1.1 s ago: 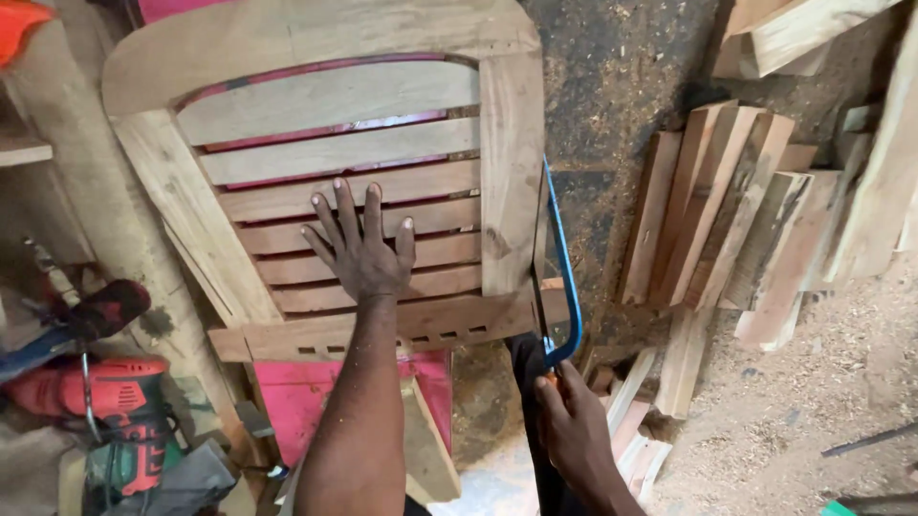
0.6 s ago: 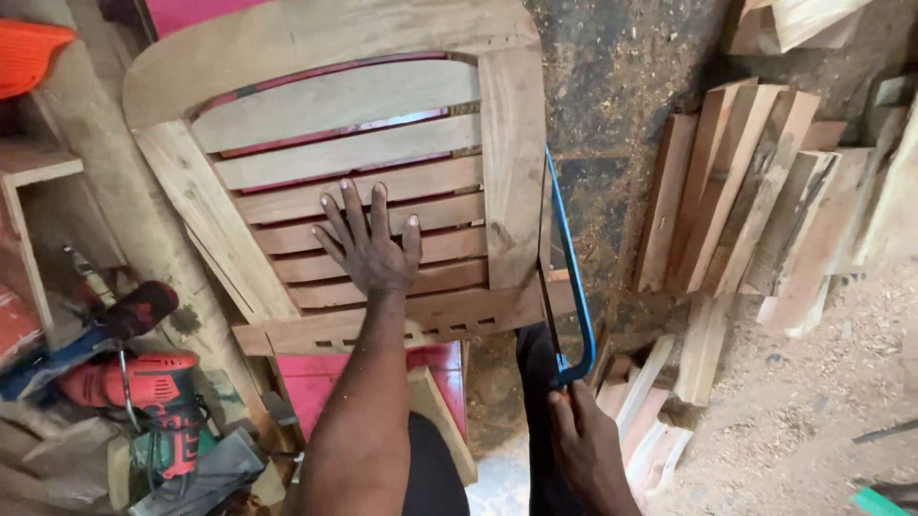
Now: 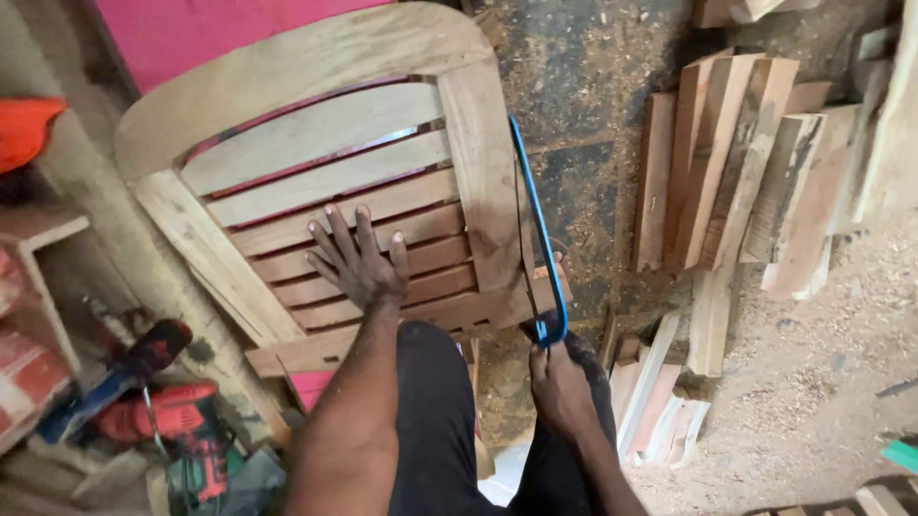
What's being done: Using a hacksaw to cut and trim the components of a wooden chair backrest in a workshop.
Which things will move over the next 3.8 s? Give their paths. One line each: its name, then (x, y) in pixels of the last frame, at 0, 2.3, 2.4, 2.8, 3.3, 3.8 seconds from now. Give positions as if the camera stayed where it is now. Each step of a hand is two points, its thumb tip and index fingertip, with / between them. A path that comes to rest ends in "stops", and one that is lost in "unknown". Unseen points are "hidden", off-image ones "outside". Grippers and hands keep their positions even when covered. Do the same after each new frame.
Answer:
blue hacksaw with orange handle: (541, 241) (540, 249) (543, 246) (542, 242) (520, 232) (522, 244)
slatted wooden chair backrest: (337, 193) (292, 131) (290, 122) (277, 110) (274, 108) (262, 106)
left hand: (398, 232)/(359, 205) outside outside outside outside outside
right hand: (537, 347)/(546, 347) (567, 265)/(550, 259) (570, 259)/(554, 258) (568, 259)/(551, 263) (526, 224)/(523, 230) (549, 240)/(540, 261)

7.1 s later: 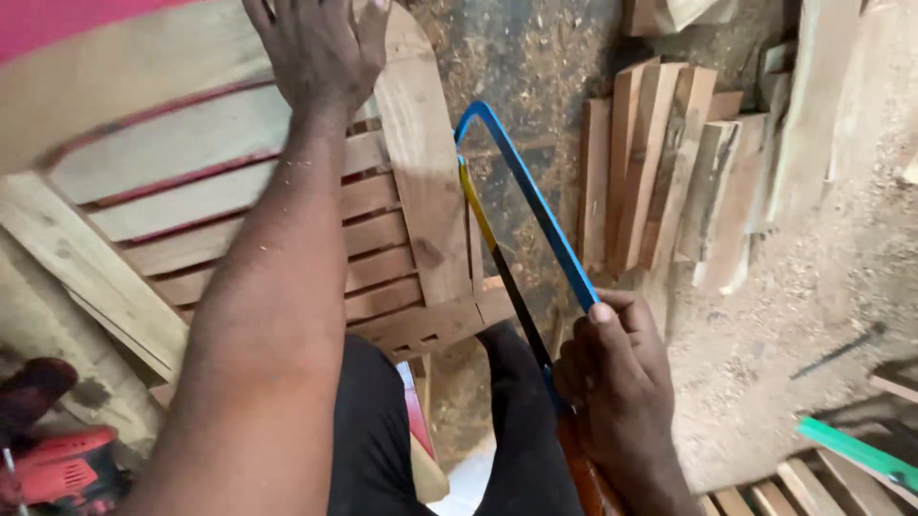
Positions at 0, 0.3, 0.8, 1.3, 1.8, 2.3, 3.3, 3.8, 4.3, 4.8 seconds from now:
blue hacksaw with orange handle: (534, 251) (493, 202) (402, 199) (502, 238) (741, 329) (672, 294) (524, 220) (496, 83) outside (158, 262)
slatted wooden chair backrest: (258, 186) (245, 191) (245, 191) (245, 191) (245, 191) (272, 229) (313, 185) (456, 112) (553, 129) (399, 156)
small wooden offcut: hidden hidden (465, 250) (455, 235) (446, 220) stops
left hand: (383, 3)/outside (424, 195)/(441, 204) (425, 284)/(435, 273) (537, 347)/(539, 347) (370, 357)/(346, 346) (427, 398)/(400, 361) (448, 335)/(454, 329) (413, 413)/(408, 387) (722, 396)/(704, 365) (670, 165)/(648, 127)
right hand: (603, 307)/(587, 306) (486, 251)/(490, 239) (498, 250)/(501, 238) (562, 411)/(577, 348) (688, 420)/(689, 435) unknown

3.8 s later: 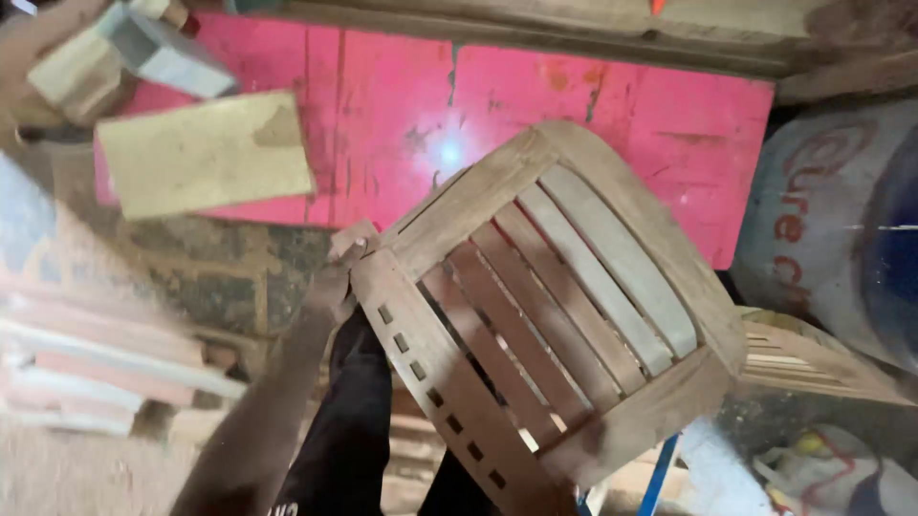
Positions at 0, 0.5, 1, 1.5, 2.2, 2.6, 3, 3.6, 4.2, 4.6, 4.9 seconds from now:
blue hacksaw with orange handle: (573, 342) (720, 344) (549, 124) (488, 275) (416, 324) (435, 328) (442, 335) (477, 342) (480, 338) (476, 324) (502, 334)
slatted wooden chair backrest: (545, 308) (496, 367) (483, 256) (479, 144) (460, 149) (448, 154) (443, 161) (442, 174) (444, 176) (459, 171) (463, 182)
left hand: (347, 238)/(361, 234) (316, 502)/(336, 483) (492, 438)/(512, 422) (542, 329)/(553, 321) (516, 340)/(512, 331) (522, 340)/(518, 335) (523, 342)/(517, 334) (524, 341)/(520, 333) (527, 341)/(522, 335) (533, 337)/(525, 334) (524, 338)/(519, 332)

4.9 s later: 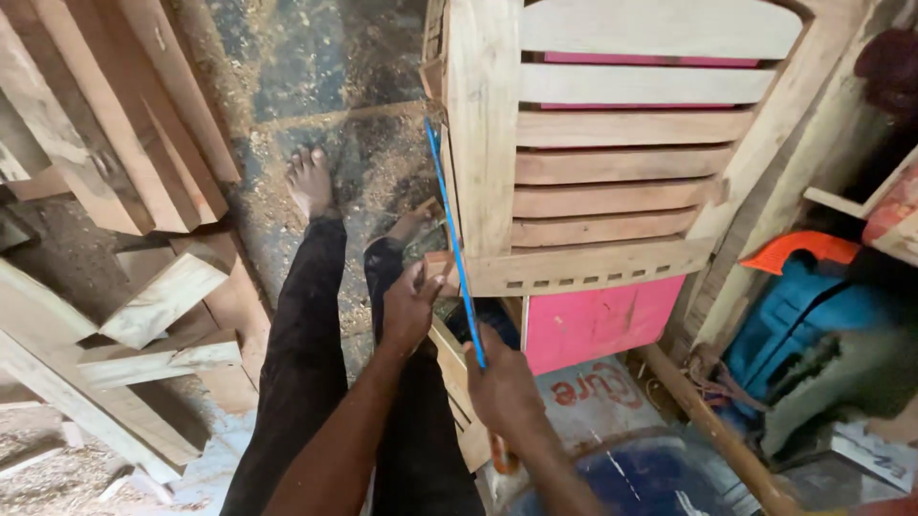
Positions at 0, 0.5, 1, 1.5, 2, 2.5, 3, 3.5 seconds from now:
blue hacksaw with orange handle: (458, 261) (465, 245) (463, 251) (459, 257) (452, 252) (467, 256) (460, 223) (471, 210)
left hand: (440, 275)/(432, 259) (445, 278)/(437, 266) (430, 287)/(429, 280) (425, 95)/(435, 99) (424, 106)/(435, 124) (430, 97)/(439, 120) (420, 66)/(441, 79) (439, 71)/(442, 92)
right hand: (468, 346)/(472, 319) (478, 335)/(481, 320) (476, 342)/(484, 331) (494, 381)/(510, 358) (487, 369)/(502, 349) (497, 378)/(509, 354) (480, 345)/(490, 330) (487, 356)/(497, 338)

